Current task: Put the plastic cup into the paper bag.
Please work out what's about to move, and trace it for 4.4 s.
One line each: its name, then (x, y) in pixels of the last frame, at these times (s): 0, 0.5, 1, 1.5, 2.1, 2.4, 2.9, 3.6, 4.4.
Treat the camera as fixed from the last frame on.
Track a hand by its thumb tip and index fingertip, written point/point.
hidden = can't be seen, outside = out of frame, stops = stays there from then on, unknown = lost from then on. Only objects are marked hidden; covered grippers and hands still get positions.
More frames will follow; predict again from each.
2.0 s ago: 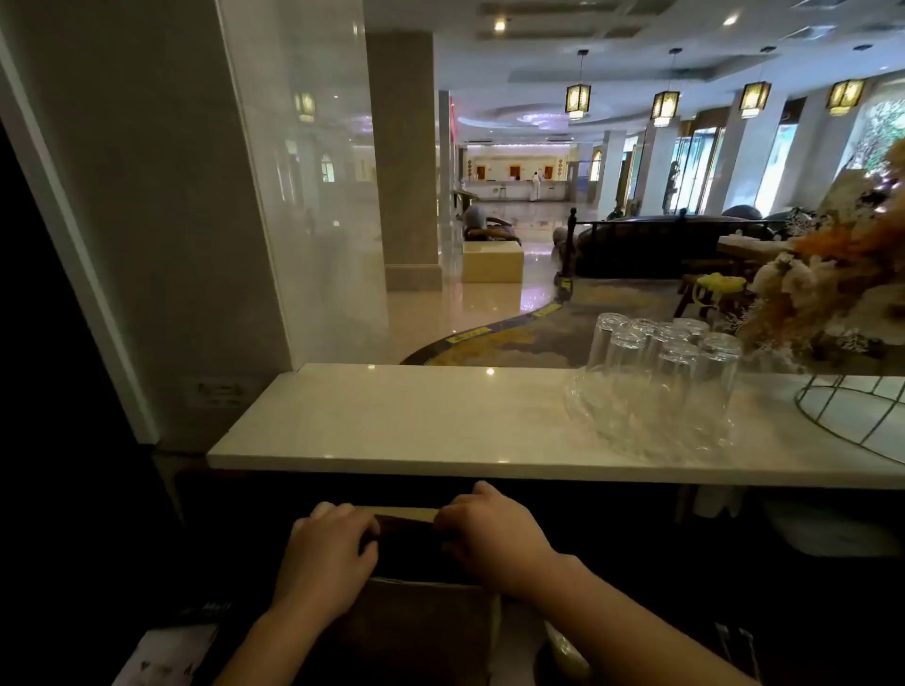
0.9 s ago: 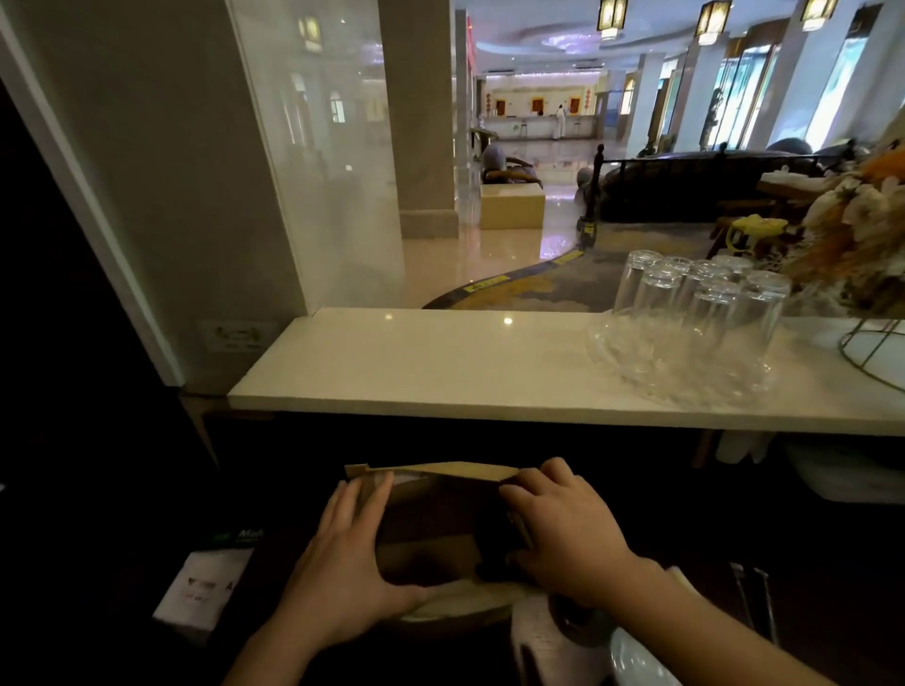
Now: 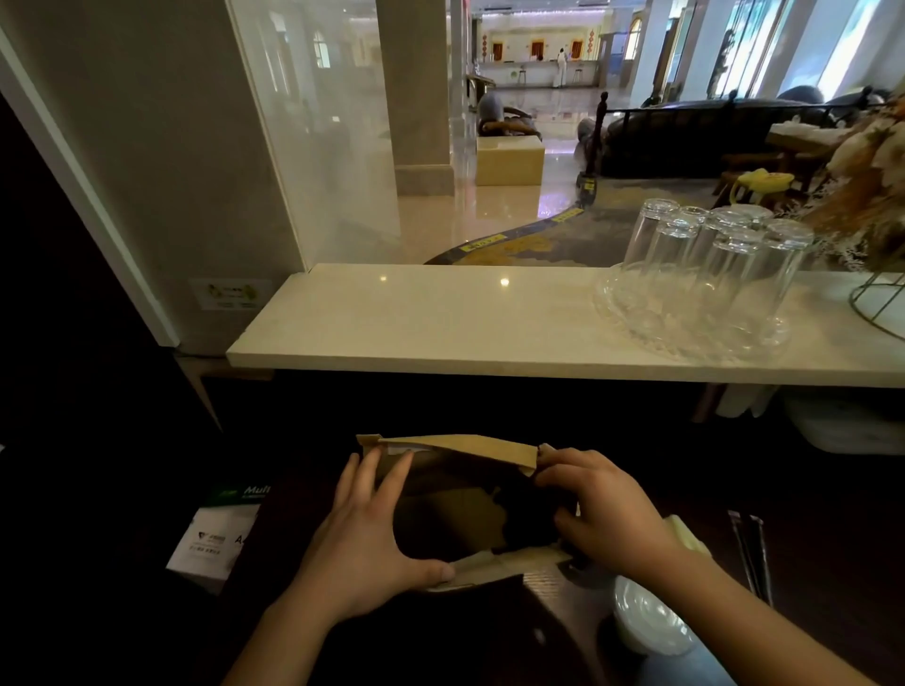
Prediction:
brown paper bag: (455, 516) (446, 509) (443, 510) (443, 513) (421, 522) (437, 526) (438, 514) (439, 506) (451, 506)
clear lidded plastic cup: (651, 618) (651, 618) (640, 600) (594, 494) (438, 499) (423, 524) (419, 520) (438, 510) (438, 510)
left hand: (451, 568)/(404, 440) (446, 574)/(400, 438) (443, 570)/(399, 437) (443, 572)/(396, 438) (438, 581)/(388, 441) (431, 591)/(396, 446) (432, 579)/(400, 439) (429, 569)/(401, 432) (437, 572)/(411, 433)
right hand: (554, 504)/(529, 477) (603, 559)/(617, 502) (612, 629)/(638, 548) (587, 544)/(592, 422) (433, 543)/(426, 438) (425, 567)/(423, 484) (425, 545)/(411, 471) (425, 501)/(411, 485) (569, 537)/(578, 467)

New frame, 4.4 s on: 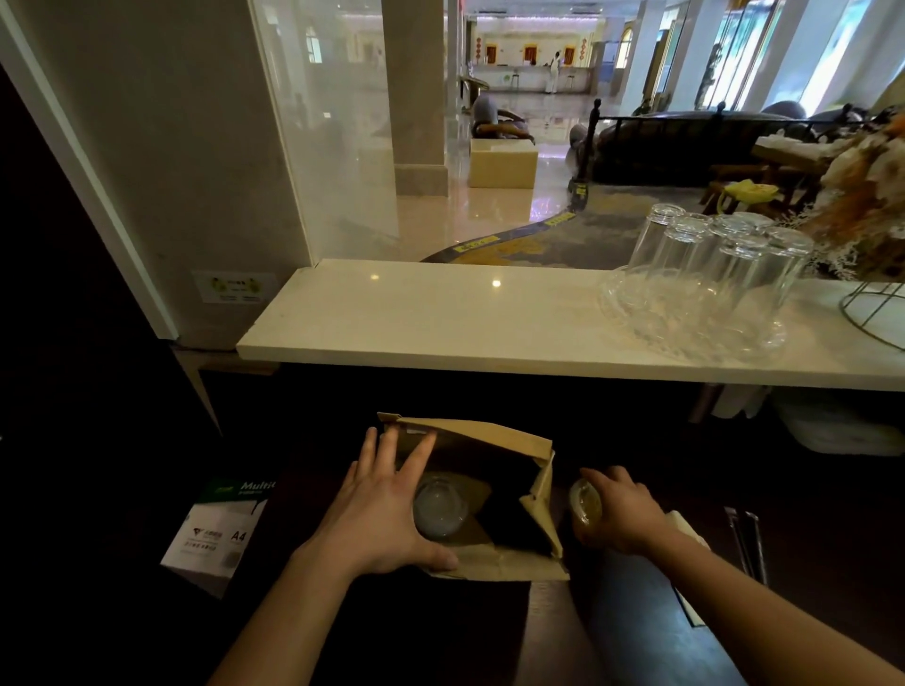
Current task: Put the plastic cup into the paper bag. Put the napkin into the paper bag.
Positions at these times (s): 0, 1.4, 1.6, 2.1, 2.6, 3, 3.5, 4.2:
brown paper bag: (470, 498) (486, 486) (487, 486) (499, 488) stops
lidded plastic cup of orange drink: (590, 506) (484, 485) (485, 492) (495, 498) (482, 495) (508, 504) stops
pale yellow napkin: (687, 559) (687, 559) (687, 559) (687, 559) (687, 559) (687, 559) (694, 567) (680, 503)
left hand: (457, 563)/(429, 427) (480, 552)/(454, 416) (481, 549)/(458, 415) (490, 553)/(472, 418) (488, 555)/(473, 419) (490, 548)/(470, 413) (500, 536)/(471, 412) (500, 546)/(471, 416)
right hand: (576, 531)/(584, 464) (494, 502)/(483, 463) (494, 503)/(485, 460) (497, 518)/(491, 462) (471, 507)/(472, 474) (581, 481)/(576, 463) (707, 557)/(715, 561) (680, 512)/(694, 510)

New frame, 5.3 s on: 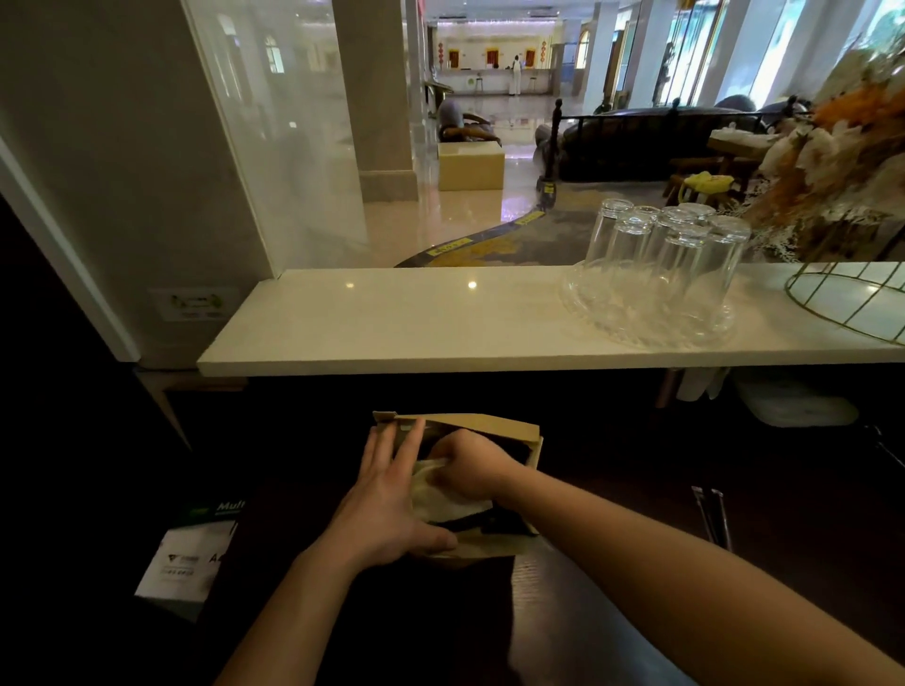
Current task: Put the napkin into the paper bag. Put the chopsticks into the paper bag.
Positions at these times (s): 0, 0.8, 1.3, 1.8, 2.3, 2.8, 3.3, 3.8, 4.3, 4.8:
pair of dark wrapped chopsticks: (713, 521) (713, 521) (713, 521) (713, 521) (713, 521) (759, 544) (732, 541) (697, 397) (435, 451) (427, 485)
left hand: (458, 539)/(418, 411) (459, 538)/(422, 414) (456, 536)/(419, 412) (461, 535)/(422, 410) (460, 537)/(420, 409) (466, 539)/(426, 409) (469, 541)/(428, 409) (464, 538)/(426, 410) (444, 531)/(400, 411) (432, 522)/(392, 406)
right hand: (430, 472)/(428, 462) (472, 491)/(467, 478) (445, 486)/(451, 468) (483, 465)/(477, 446) (692, 521)/(696, 515) (712, 572)/(733, 573) (706, 575)/(722, 569) (622, 418)/(622, 416) (460, 472)/(447, 466) (469, 493)/(463, 488)

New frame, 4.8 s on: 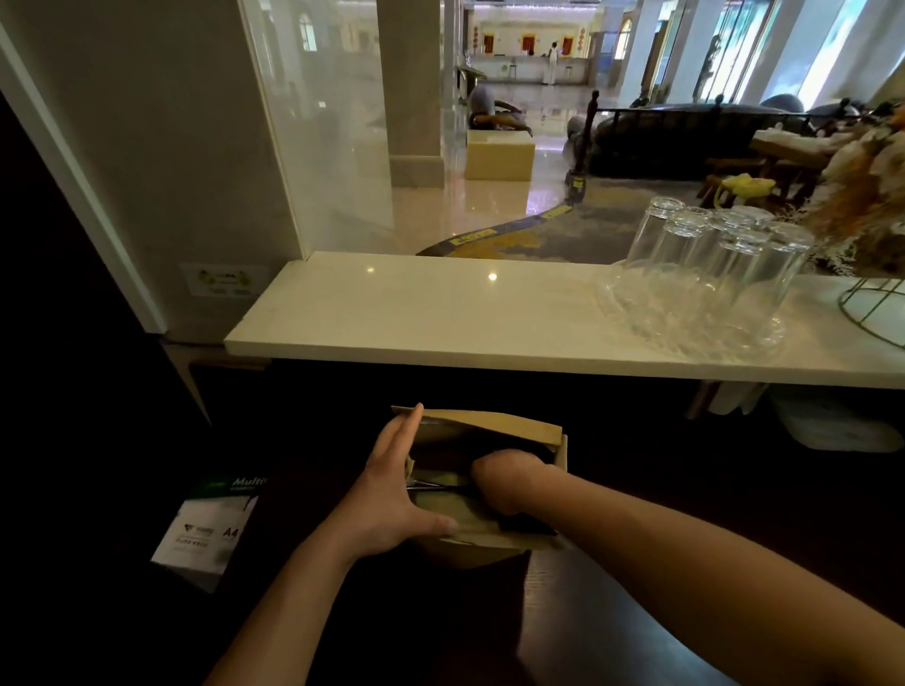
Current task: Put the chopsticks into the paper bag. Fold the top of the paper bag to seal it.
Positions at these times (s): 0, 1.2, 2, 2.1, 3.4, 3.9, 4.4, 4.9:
left hand: (456, 523)/(421, 401) (458, 511)/(418, 403) (415, 533)/(379, 454) (412, 523)/(390, 463) (410, 456)/(408, 439) (412, 447)/(408, 425) (404, 449)/(403, 442) (407, 448)/(407, 431)
right hand: (491, 494)/(485, 488) (480, 488)/(468, 476) (599, 535)/(579, 497) (585, 550)/(569, 499) (544, 471)/(539, 454) (547, 459)/(541, 457) (543, 460)/(540, 442) (549, 444)/(541, 443)

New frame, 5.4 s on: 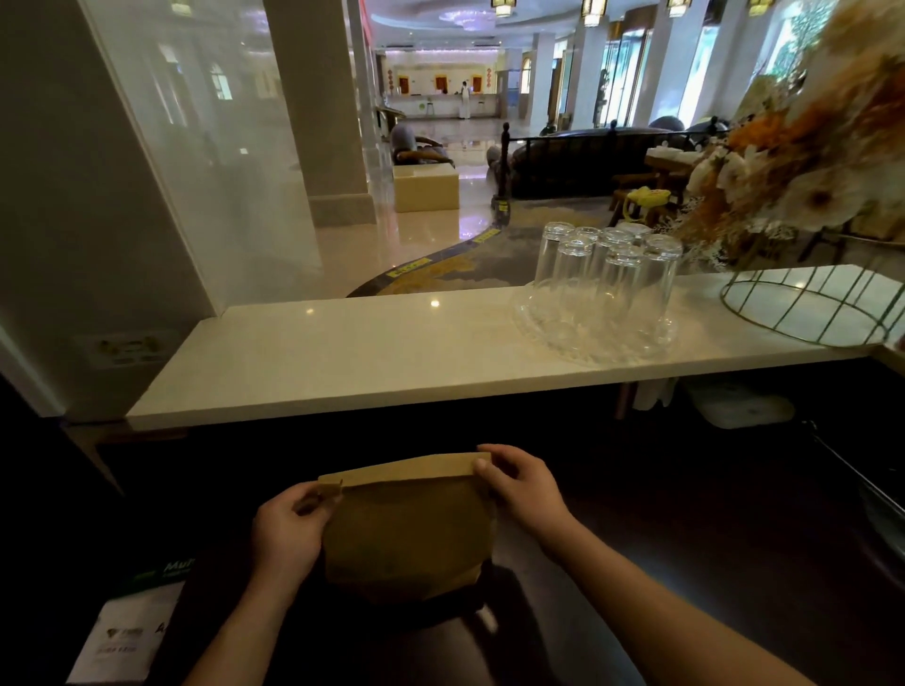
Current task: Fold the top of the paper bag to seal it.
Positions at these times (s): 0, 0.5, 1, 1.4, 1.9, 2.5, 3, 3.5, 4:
left hand: (336, 499)/(332, 489) (352, 493)/(347, 458) (368, 479)/(370, 479) (415, 463)/(418, 462) (401, 476)/(407, 479) (376, 480)/(386, 477) (368, 488)/(372, 484) (396, 479)/(394, 469) (412, 477)/(422, 475)
right hand: (479, 462)/(476, 448) (475, 466)/(476, 465) (461, 465)/(458, 456) (450, 474)/(448, 450) (408, 481)/(410, 478) (382, 477)/(385, 478) (394, 478)/(395, 479) (470, 458)/(459, 452) (436, 464)/(437, 471)

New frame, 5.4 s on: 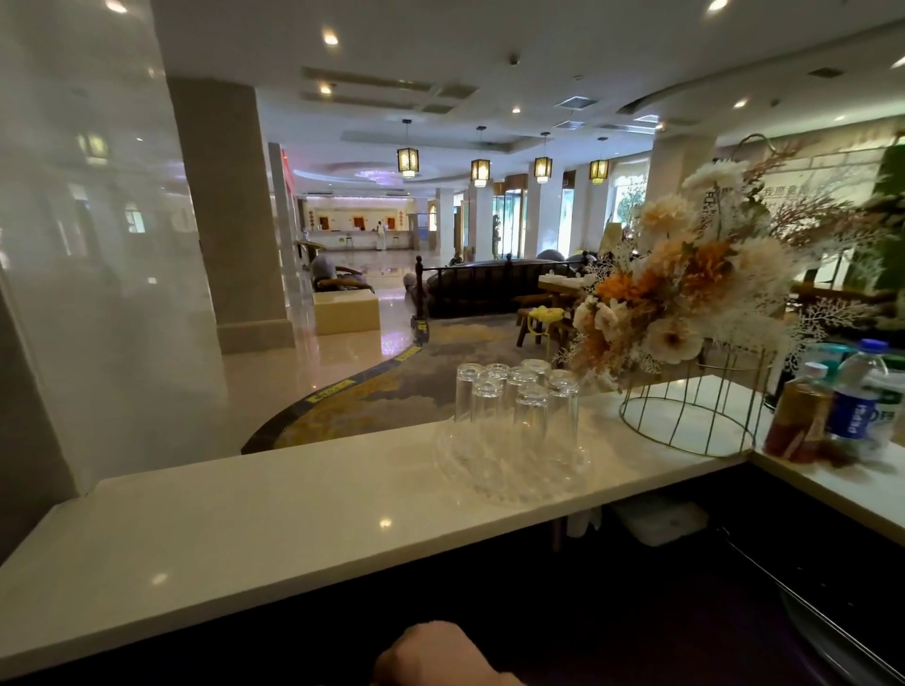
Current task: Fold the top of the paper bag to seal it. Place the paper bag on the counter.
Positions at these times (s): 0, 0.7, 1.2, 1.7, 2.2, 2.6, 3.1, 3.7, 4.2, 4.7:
brown paper bag: hidden hidden outside outside outside outside (331, 496) (315, 436) (317, 448) (317, 448)

